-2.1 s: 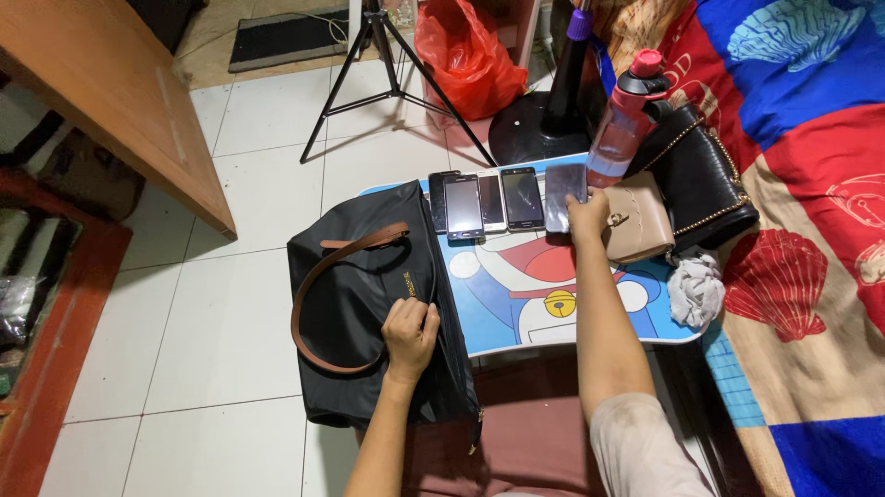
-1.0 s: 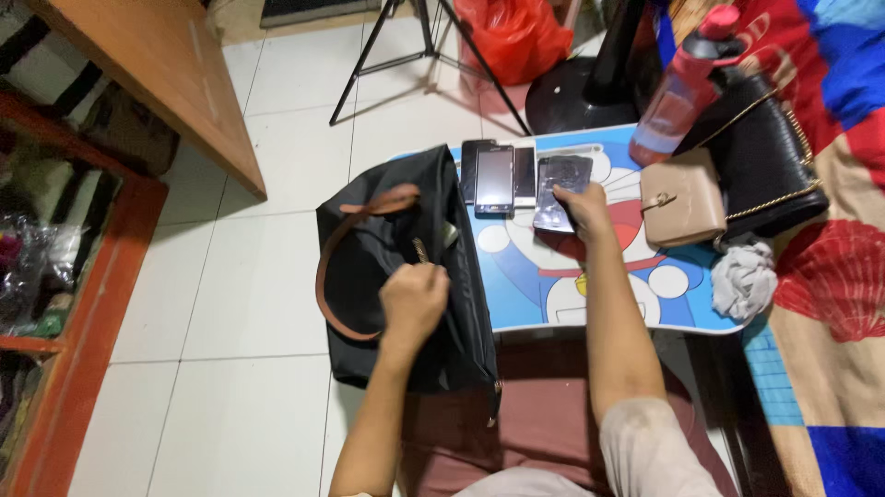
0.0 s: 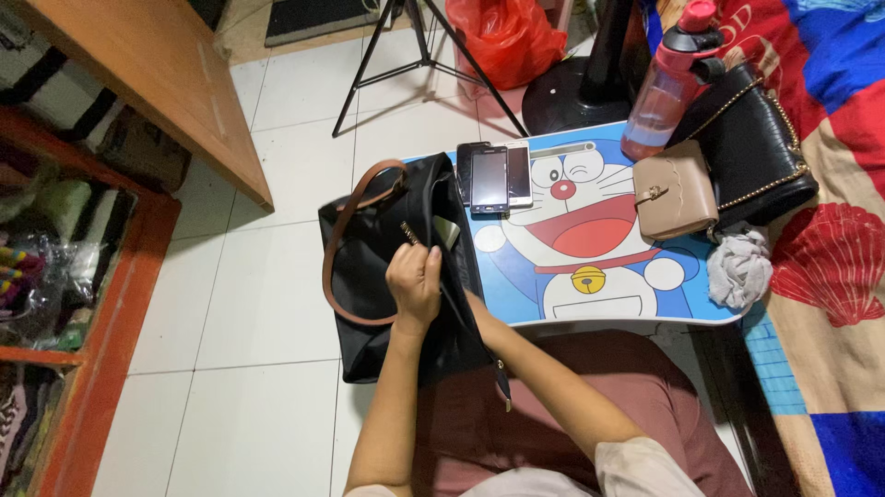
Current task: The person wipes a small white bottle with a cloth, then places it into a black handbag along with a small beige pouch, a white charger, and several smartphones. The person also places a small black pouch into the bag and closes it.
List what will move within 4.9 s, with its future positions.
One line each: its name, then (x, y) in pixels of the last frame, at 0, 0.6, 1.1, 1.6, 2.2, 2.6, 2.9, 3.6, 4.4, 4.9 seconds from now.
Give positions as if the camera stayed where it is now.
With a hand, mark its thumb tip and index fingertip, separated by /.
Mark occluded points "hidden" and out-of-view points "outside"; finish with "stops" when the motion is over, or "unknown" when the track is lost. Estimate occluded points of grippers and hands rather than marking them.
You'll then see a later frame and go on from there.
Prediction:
black tote bag with brown handles: (401, 269) (396, 268) (394, 271) (397, 268) (396, 269) (391, 269) (389, 266) (370, 275) (384, 273) (390, 273)
black smartphone: (465, 168) (465, 168) (465, 168) (465, 168) (465, 168) (464, 155) (461, 147) (432, 246) (457, 210) (510, 194)
dark gray smartphone: (488, 179) (490, 162) (513, 167) hidden hidden hidden hidden hidden hidden hidden
white smartphone: (519, 174) (517, 152) (501, 200) hidden hidden hidden hidden hidden hidden hidden
left hand: (434, 245)/(426, 272) (429, 253)/(418, 276) (427, 254)/(420, 280) (439, 256)/(428, 279) (445, 258)/(432, 277) (443, 257)/(430, 277) (443, 257)/(429, 276) (417, 259)/(407, 280) (423, 259)/(410, 283) (428, 262)/(416, 284)
right hand: (429, 297)/(425, 284) (471, 191)/(530, 141) (503, 177)/(513, 176) (419, 240)/(426, 208) (473, 173)/(480, 164) (458, 179)/(494, 139) (461, 170)/(480, 158) (432, 265)/(435, 226) (444, 325)/(434, 301) (508, 202)/(556, 175)

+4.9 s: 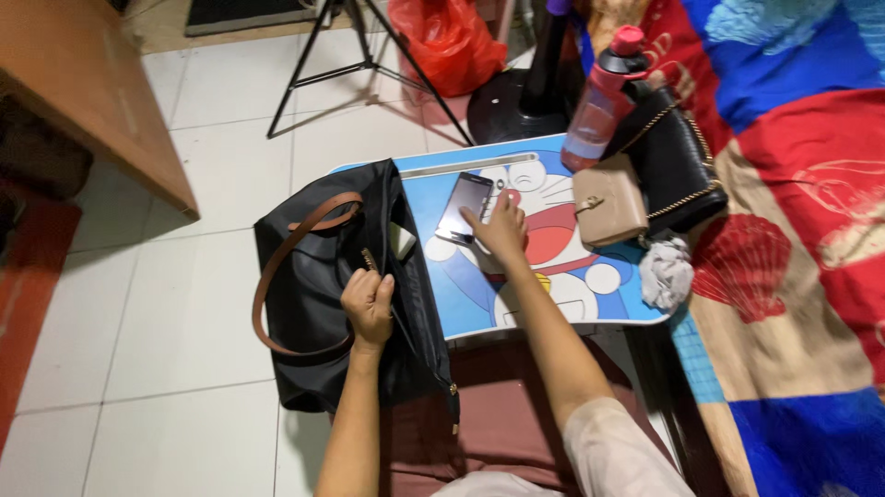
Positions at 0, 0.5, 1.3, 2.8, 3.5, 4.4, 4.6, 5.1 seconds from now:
black tote bag with brown handles: (348, 287) (348, 283) (364, 284) (374, 274) (373, 280) (376, 280) (373, 286) (376, 297)
pink water bottle: (603, 102) (603, 102) (603, 102) (603, 102) (603, 102) (524, 164) (436, 220) (397, 223)
left hand: (388, 275)/(375, 297) (390, 271)/(376, 294) (410, 276)/(396, 297) (422, 255)/(409, 273) (434, 261)/(418, 277) (383, 250)/(368, 275) (376, 249)/(361, 276) (380, 252)/(371, 274)
right hand: (461, 214)/(506, 189) (447, 226)/(490, 172) (365, 239)/(363, 222) (422, 217)/(426, 199) (559, 148)/(624, 147) (503, 202)/(524, 164) (424, 253)/(424, 226) (376, 277)/(399, 250)

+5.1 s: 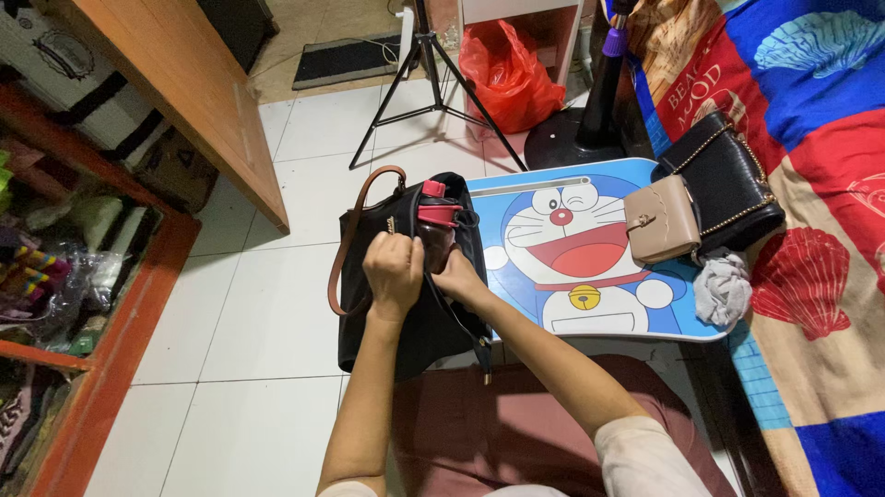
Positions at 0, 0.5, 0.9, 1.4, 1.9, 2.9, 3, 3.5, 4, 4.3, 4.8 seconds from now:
black tote bag with brown handles: (412, 276) (402, 276) (407, 272) (403, 272) (401, 272) (402, 269) (406, 267) (396, 268) (390, 270) (387, 268) (387, 261)
small beige pouch: (661, 220) (661, 220) (661, 220) (661, 220) (641, 200) hidden hidden (470, 324) hidden hidden hidden
crumpled gray cloth: (722, 290) (722, 290) (722, 290) (722, 290) (722, 290) (722, 290) (722, 290) (722, 290) (722, 290) (722, 290) (670, 282)
left hand: (419, 236)/(409, 255) (444, 259)/(432, 274) (430, 251)/(419, 269) (430, 251)/(415, 272) (433, 254)/(419, 274) (433, 246)/(420, 267) stops
right hand: (415, 270)/(437, 249) (404, 265)/(401, 271) (412, 252)/(398, 260) (569, 215)/(599, 197) (626, 231)/(654, 218) (432, 305)/(426, 270) (432, 296)/(425, 268) (628, 223)/(682, 214) (735, 207)/(778, 214) (722, 226)/(778, 232) (666, 301)/(681, 281)

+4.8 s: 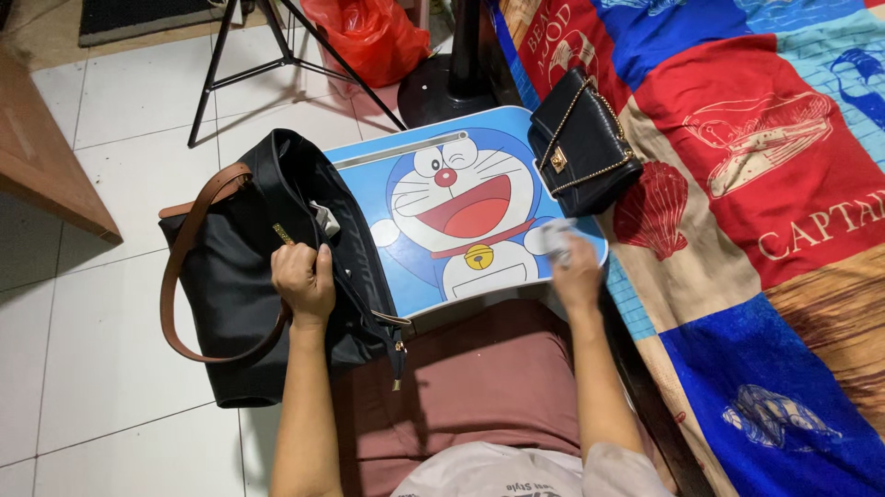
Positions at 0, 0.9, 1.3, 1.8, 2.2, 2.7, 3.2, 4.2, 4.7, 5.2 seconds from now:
black tote bag with brown handles: (274, 271) (272, 282) (268, 286) (261, 287) stops
black purse with gold chain: (584, 144) (582, 141) (585, 147) (573, 148) (569, 152) (568, 152) (569, 143) (568, 154) (561, 158) (561, 157)
crumpled gray cloth: (556, 240) (522, 249) (522, 249) (522, 249) (522, 249) (522, 249) (522, 249) (522, 249) (522, 249) (512, 234)
right hand: (553, 256)/(563, 236) (552, 178)/(538, 165) (541, 175)/(546, 172) (583, 80)/(587, 63) (600, 56)/(609, 30) (554, 118)/(548, 99) (563, 158)/(560, 146) (586, 193)/(609, 196) (566, 205)/(617, 196) (516, 259)/(510, 240)

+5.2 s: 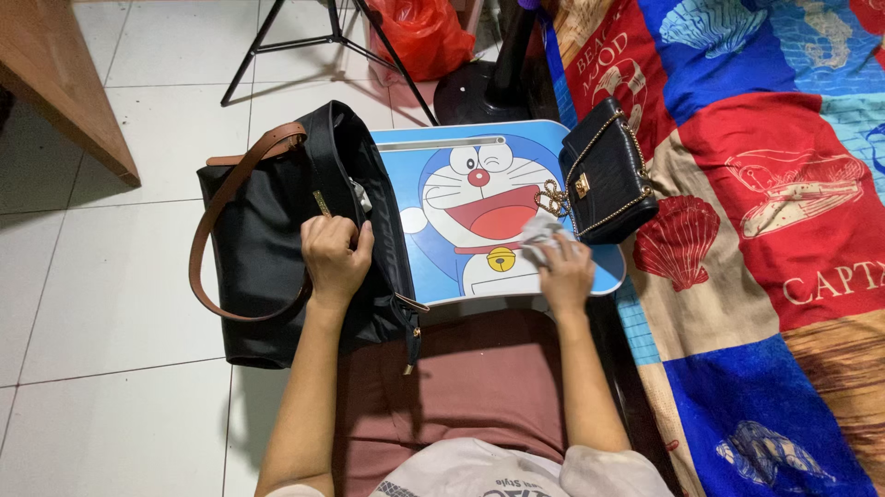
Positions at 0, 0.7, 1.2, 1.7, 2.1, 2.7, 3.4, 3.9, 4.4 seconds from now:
black tote bag with brown handles: (304, 237) (307, 235) (309, 233) (306, 230) (306, 231) (328, 229) (347, 228) (338, 230) (330, 236)
crumpled gray cloth: (543, 239) (559, 240) (559, 240) (559, 240) (547, 230) (574, 235) stops
left hand: (369, 222)/(355, 246) (370, 225)/(356, 248) (369, 224)/(355, 246) (369, 223)/(354, 244) (359, 223)/(349, 245) (341, 225)/(332, 245) (336, 229)/(332, 250) (347, 234)/(341, 248) (352, 233)/(344, 247)
right hand: (543, 264)/(541, 245) (615, 207)/(652, 210) (618, 209)/(643, 214) (605, 215)/(660, 218) (519, 246)/(525, 233) (493, 256)/(507, 239) (486, 244)/(493, 233) (355, 188)/(370, 173) (355, 181)/(357, 187)

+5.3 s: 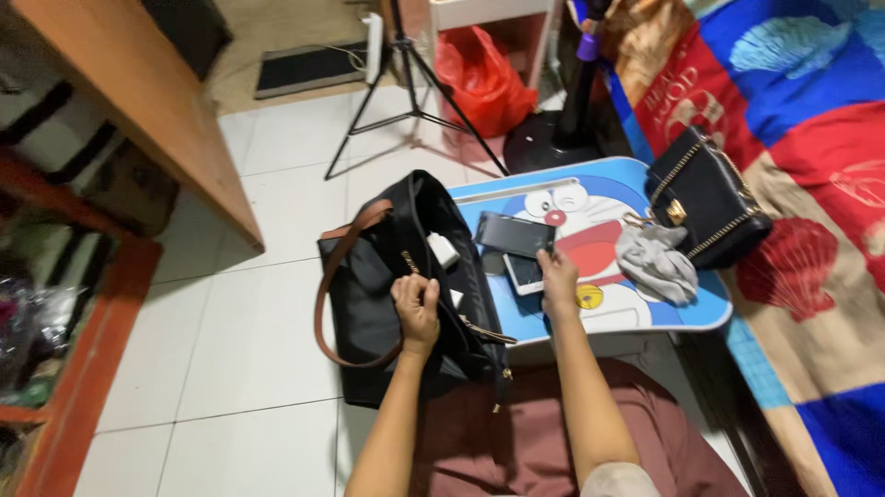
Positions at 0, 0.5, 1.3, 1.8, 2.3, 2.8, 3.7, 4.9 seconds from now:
dark gray smartphone: (514, 235) (569, 206) (606, 177) (610, 181) (620, 167) stops
white smartphone: (527, 271) (569, 245) (566, 240) (566, 240) (560, 207) (577, 177) (592, 178) (592, 178)
left hand: (435, 280)/(428, 296) (427, 281)/(422, 297) (425, 281)/(419, 296) (426, 281)/(421, 297) (428, 280)/(422, 295) (431, 278)/(425, 292) (366, 297)/(366, 314) (445, 300)/(434, 315)
right hand: (541, 253)/(540, 250) (583, 225)/(587, 235) (607, 192)/(591, 198) (601, 212)/(625, 206) (538, 232)/(548, 208) (558, 198)/(567, 178) (479, 282)/(483, 260) (394, 257)/(394, 247)

